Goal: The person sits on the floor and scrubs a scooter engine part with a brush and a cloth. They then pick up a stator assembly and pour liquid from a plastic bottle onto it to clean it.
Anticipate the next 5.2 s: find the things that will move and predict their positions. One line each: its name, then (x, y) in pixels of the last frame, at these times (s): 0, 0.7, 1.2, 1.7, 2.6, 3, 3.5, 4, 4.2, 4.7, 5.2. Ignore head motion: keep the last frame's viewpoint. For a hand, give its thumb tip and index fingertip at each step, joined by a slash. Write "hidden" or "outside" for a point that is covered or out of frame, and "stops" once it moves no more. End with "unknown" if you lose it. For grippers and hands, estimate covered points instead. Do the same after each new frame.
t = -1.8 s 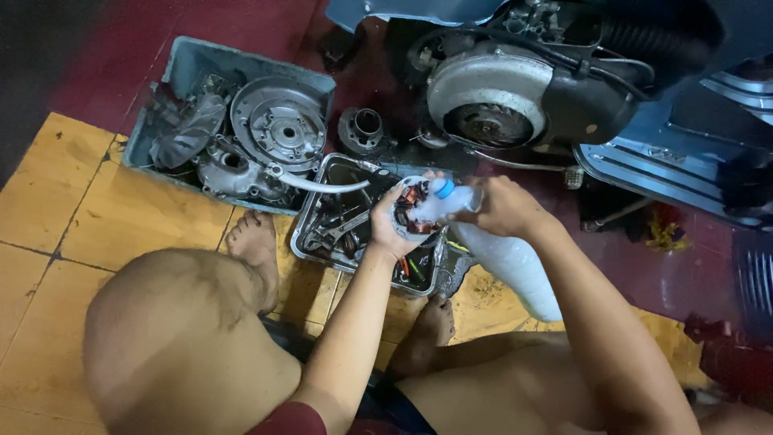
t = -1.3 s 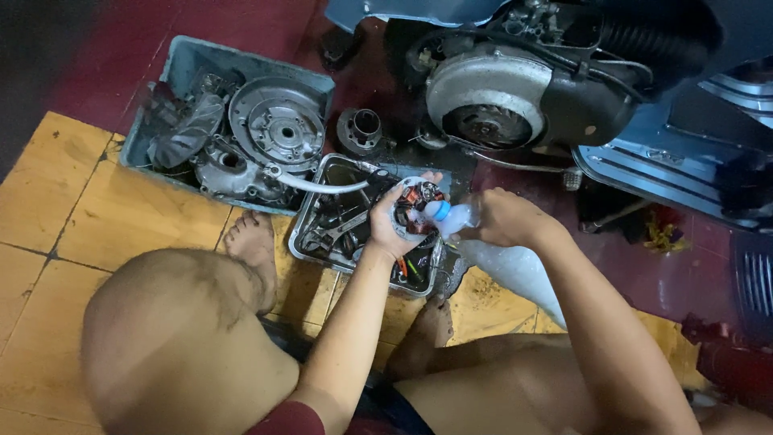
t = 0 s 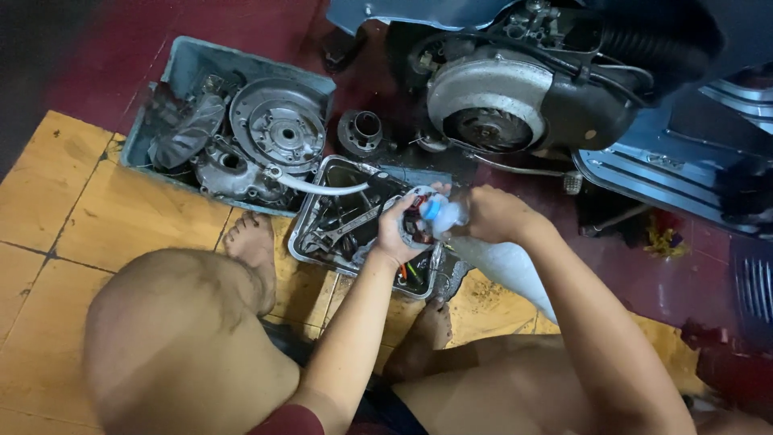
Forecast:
round stator assembly with cable: (422, 217) (401, 199) (405, 198) (412, 199) (427, 217) (424, 221) (408, 196) (399, 183) (393, 182) (404, 188) (406, 191)
clear plastic bottle with blue cap: (495, 255) (485, 247) (488, 263) (495, 263) (493, 259) (509, 246) (484, 247) (613, 185) (570, 181) (498, 223) (505, 248)
left hand: (412, 192)/(441, 181) (377, 179)/(406, 162) (380, 179)/(407, 160) (388, 181)/(415, 162) (416, 190)/(442, 181) (409, 195)/(444, 184) (376, 176)/(413, 155) (361, 164)/(403, 136) (351, 162)/(397, 132) (365, 169)/(406, 141) (371, 172)/(412, 148)
right hand: (444, 235)/(466, 223) (452, 233)/(457, 213) (446, 244)/(447, 220) (447, 245)/(460, 234) (466, 226)/(473, 228) (486, 214)/(493, 214) (462, 226)/(471, 208) (574, 175)/(590, 161) (573, 163)/(582, 153) (475, 195)/(495, 194) (458, 238)/(476, 224)

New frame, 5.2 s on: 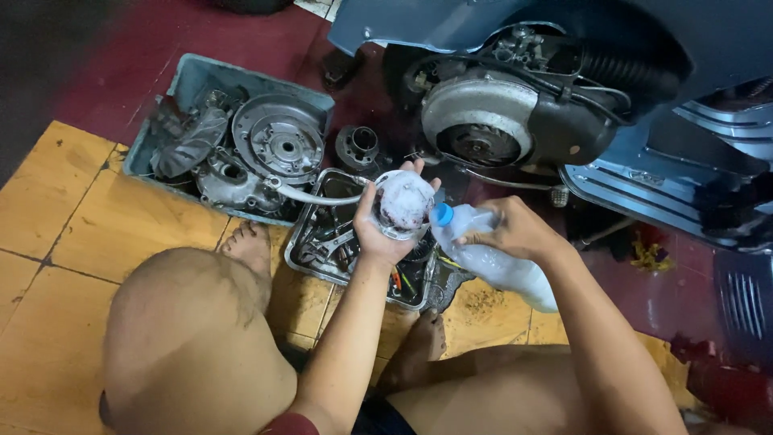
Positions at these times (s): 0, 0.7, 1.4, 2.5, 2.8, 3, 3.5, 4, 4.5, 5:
round stator assembly with cable: (402, 203) (402, 204) (402, 206) (398, 202) (399, 202) (402, 204) (406, 207) (407, 210) (419, 220) (407, 213)
left hand: (369, 184)/(407, 162) (371, 184)/(408, 164) (368, 185)/(407, 163) (362, 183)/(402, 159) (363, 181)/(402, 160) (366, 184)/(404, 162) (373, 185)/(406, 167) (378, 188)/(408, 170) (399, 198)/(430, 184) (377, 190)/(418, 174)
right hand: (451, 248)/(468, 235) (459, 248)/(485, 245) (460, 256)/(488, 259) (467, 238)/(482, 234) (459, 246)/(475, 241) (463, 249)/(483, 250) (451, 256)/(474, 250) (453, 252)/(475, 251) (464, 234)/(482, 235) (473, 233)/(494, 240)

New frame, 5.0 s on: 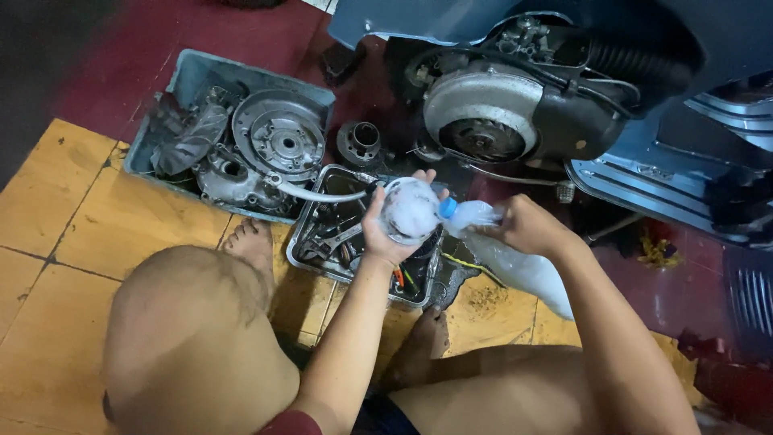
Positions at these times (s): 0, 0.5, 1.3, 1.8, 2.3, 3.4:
round stator assembly with cable: (408, 210) (401, 203) (402, 206) (398, 204) (404, 208) (387, 204)
clear plastic bottle with blue cap: (510, 255) (505, 256) (509, 266) (499, 261) (504, 248) (533, 312)
left hand: (377, 188)/(419, 171) (364, 181)/(407, 162) (365, 183)/(406, 166) (359, 182)/(401, 163) (369, 185)/(411, 166) (355, 181)/(394, 167)
right hand: (475, 231)/(497, 238) (466, 239)/(490, 236) (460, 252)/(484, 239) (471, 241)/(491, 247) (470, 217)/(487, 220) (538, 326)/(552, 310)

